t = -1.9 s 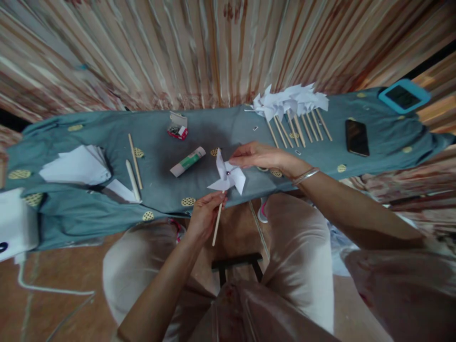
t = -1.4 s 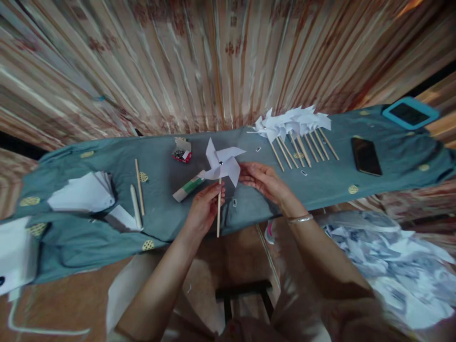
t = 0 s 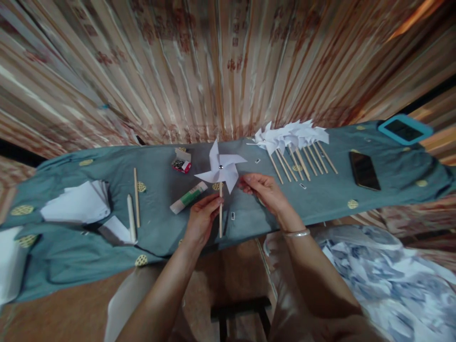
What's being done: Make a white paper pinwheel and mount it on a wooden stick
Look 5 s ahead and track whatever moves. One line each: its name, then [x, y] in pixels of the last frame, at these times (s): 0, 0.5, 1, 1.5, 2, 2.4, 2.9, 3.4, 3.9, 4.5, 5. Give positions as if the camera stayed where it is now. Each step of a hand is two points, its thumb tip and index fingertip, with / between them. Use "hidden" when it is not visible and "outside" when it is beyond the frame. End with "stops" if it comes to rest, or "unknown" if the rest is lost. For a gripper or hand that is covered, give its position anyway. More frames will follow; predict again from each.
white paper pinwheel on a wooden stick: [221, 170] [221, 171] [221, 171] [223, 173] [230, 176] [228, 175] [228, 175] [227, 175] [228, 175] [231, 176] [226, 174]
left hand: [224, 198]/[220, 195] [225, 199]/[220, 196] [225, 199]/[222, 195] [226, 201]/[222, 198] stops
right hand: [243, 178]/[240, 185] [235, 184]/[235, 188] [228, 189]/[229, 193] [264, 167]/[261, 167] [249, 176]/[248, 178] [247, 178]/[246, 181] [242, 182]/[242, 184] [236, 186]/[235, 189] [261, 169]/[260, 170] [248, 177]/[249, 180] [240, 183]/[242, 187]

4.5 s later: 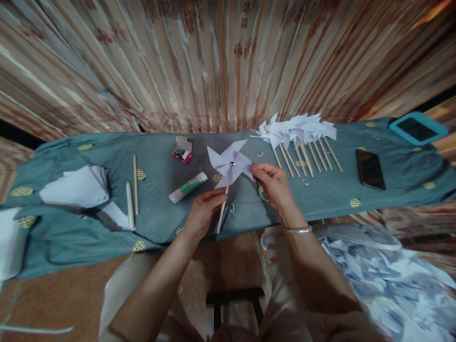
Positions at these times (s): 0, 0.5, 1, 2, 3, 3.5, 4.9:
white paper pinwheel on a wooden stick: [232, 167] [227, 165] [227, 165] [234, 167] [227, 163] [230, 164] [257, 128]
left hand: [231, 196]/[226, 192] [228, 193]/[223, 191] [228, 193]/[223, 190] [232, 196]/[227, 192] [228, 191]/[224, 189] [229, 192]/[225, 189] [213, 194]/[211, 189]
right hand: [249, 168]/[250, 172] [240, 174]/[243, 178] [233, 178]/[235, 184] [255, 165]/[257, 166] [237, 178]/[240, 183] [230, 185]/[233, 189] [271, 176]/[271, 178]

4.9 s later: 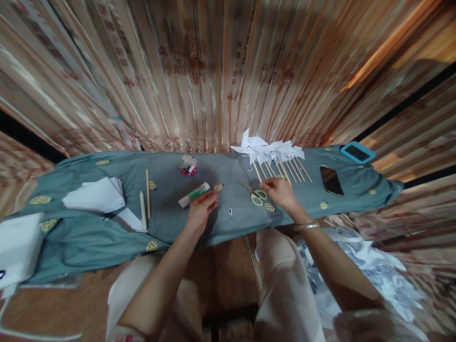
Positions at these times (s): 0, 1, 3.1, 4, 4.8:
white paper pinwheel on a wooden stick: [249, 149] [245, 157] stops
black smartphone: [331, 181] [331, 181] [330, 176] [223, 179] [204, 192]
left hand: [220, 195]/[216, 193] [223, 199]/[221, 197] [232, 201]/[232, 201] [217, 188]/[218, 181] [192, 185]/[202, 182]
right hand: [260, 185]/[260, 187] [258, 181]/[261, 182] [336, 177]/[331, 182] [233, 195]/[235, 191] [215, 217]/[222, 198]

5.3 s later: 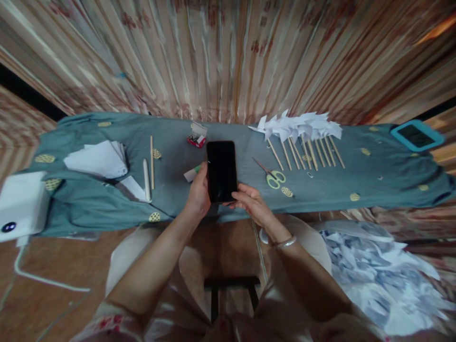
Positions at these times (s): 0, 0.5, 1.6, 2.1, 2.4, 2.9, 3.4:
right hand: [229, 194]/[230, 194] [228, 197]/[229, 195] [225, 200]/[230, 197] [231, 191]/[228, 192] [237, 188]/[233, 192] [236, 189]/[230, 193] [238, 192]/[234, 198]

